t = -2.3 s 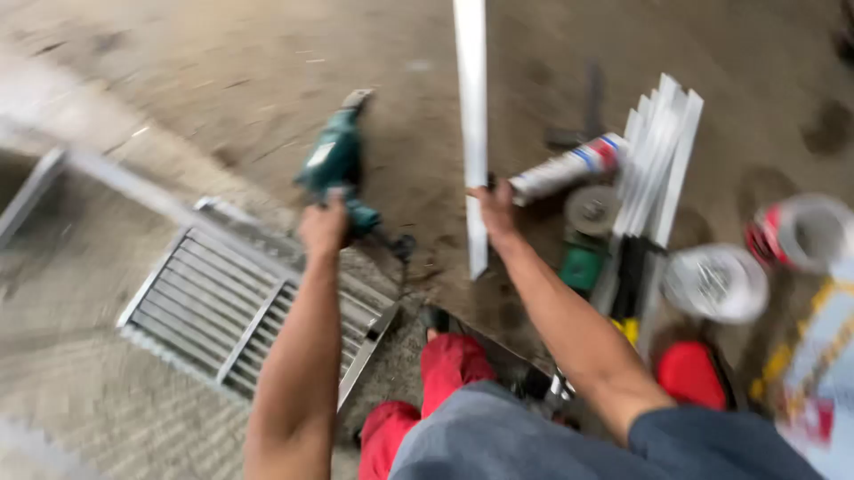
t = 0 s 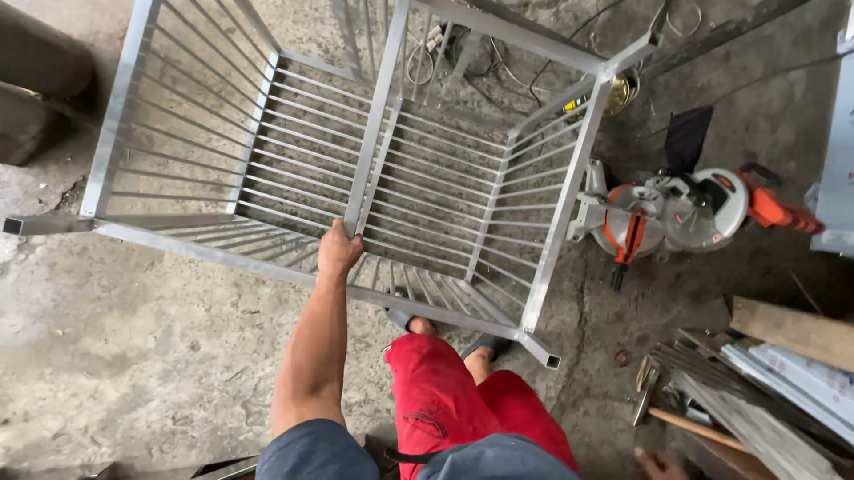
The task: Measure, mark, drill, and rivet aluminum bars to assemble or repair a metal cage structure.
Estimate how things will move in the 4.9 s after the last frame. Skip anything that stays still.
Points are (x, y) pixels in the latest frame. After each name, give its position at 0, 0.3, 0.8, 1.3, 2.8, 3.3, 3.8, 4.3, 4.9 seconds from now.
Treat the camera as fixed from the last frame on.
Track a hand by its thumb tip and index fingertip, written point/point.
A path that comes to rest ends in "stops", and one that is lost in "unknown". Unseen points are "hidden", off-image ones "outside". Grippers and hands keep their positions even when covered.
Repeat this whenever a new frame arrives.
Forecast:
square aluminum bar: (376, 117) (376, 121) (358, 176) (364, 172) (379, 152) stops
left hand: (357, 235)/(344, 226) (357, 238)/(342, 225) (355, 239)/(340, 225) (364, 238)/(340, 218) (394, 395)/(386, 382) (371, 413)/(365, 391) (62, 377)/(62, 344) outside outside
right hand: (633, 447)/(638, 453) (628, 438)/(631, 450) (634, 433)/(630, 431) (630, 444)/(631, 443) (542, 354)/(546, 358) (474, 354)/(487, 357) (202, 259)/(223, 260) outside outside

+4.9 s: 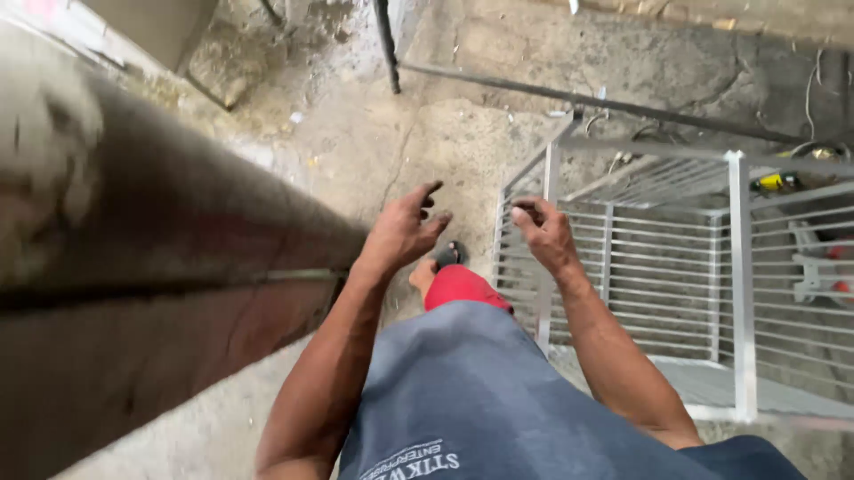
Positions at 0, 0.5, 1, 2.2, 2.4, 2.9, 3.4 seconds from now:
orange pencil: hidden hidden outside (649, 241) (661, 338) outside outside
yellow and black tape measure: hidden hidden outside (604, 292) (632, 367) outside outside
left hand: (453, 216)/(442, 181) outside outside (654, 265)/(665, 273) (655, 359)/(683, 366) outside outside
right hand: (518, 211)/(516, 203) outside outside (628, 301)/(634, 286) (641, 377)/(642, 362) outside outside

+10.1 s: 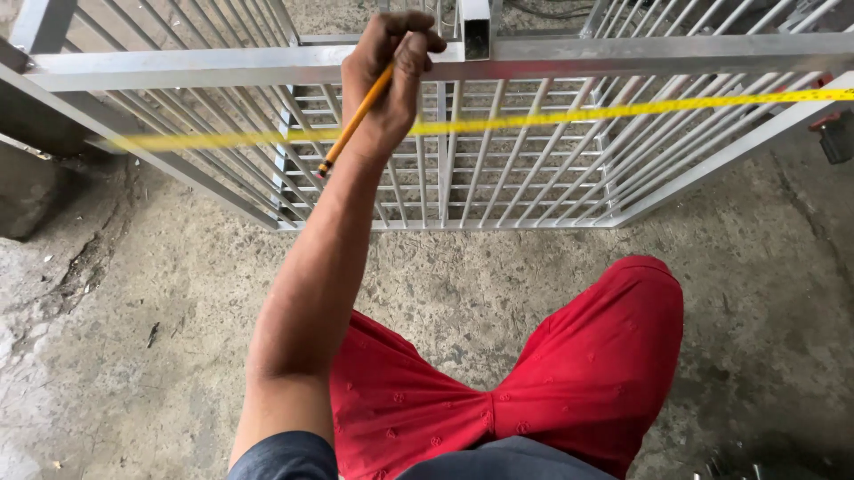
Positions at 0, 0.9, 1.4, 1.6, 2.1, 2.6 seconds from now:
square aluminum bar: (475, 24) (475, 24) outside outside hidden hidden
orange pencil: (358, 117) (352, 239) (177, 177) (232, 139) (308, 60) (297, 47)
yellow and black tape measure: hidden (827, 143) (605, 46) (649, 48) (614, 89) (600, 94)
left hand: (425, 41)/(426, 35) (404, 196)/(407, 188) (230, 115)/(230, 106) (269, 86)/(271, 83) (351, 49)/(355, 44) (355, 55)/(358, 45)

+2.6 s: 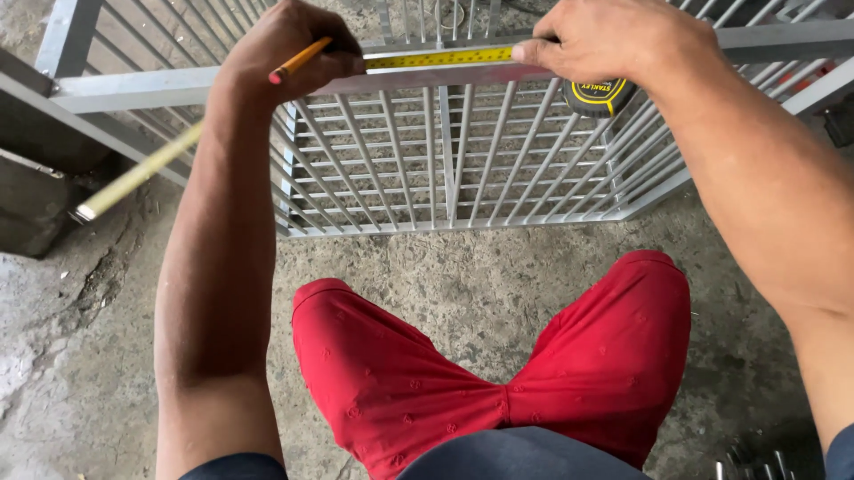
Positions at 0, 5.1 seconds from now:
yellow and black tape measure: (599, 92) (545, 130)
right hand: (519, 54)/(537, 46) (500, 68)/(531, 82)

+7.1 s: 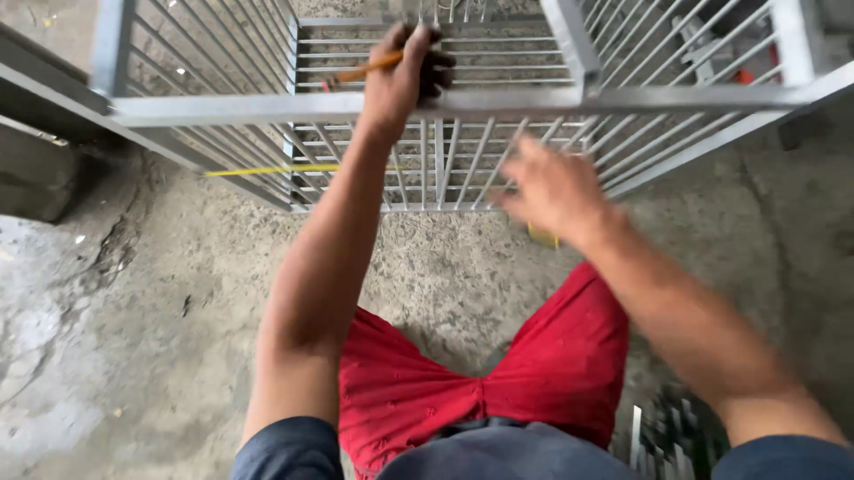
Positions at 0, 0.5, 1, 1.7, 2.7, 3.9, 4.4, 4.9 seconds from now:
orange pencil: (366, 68) (526, 338) hidden outside outside hidden hidden hidden
yellow and black tape measure: (544, 232) outside hidden outside outside hidden hidden hidden
left hand: (424, 30)/(438, 39) (583, 355)/(577, 375) unknown
right hand: (490, 206)/(516, 180) (801, 401)/(813, 399) outside outside outside outside outside outside

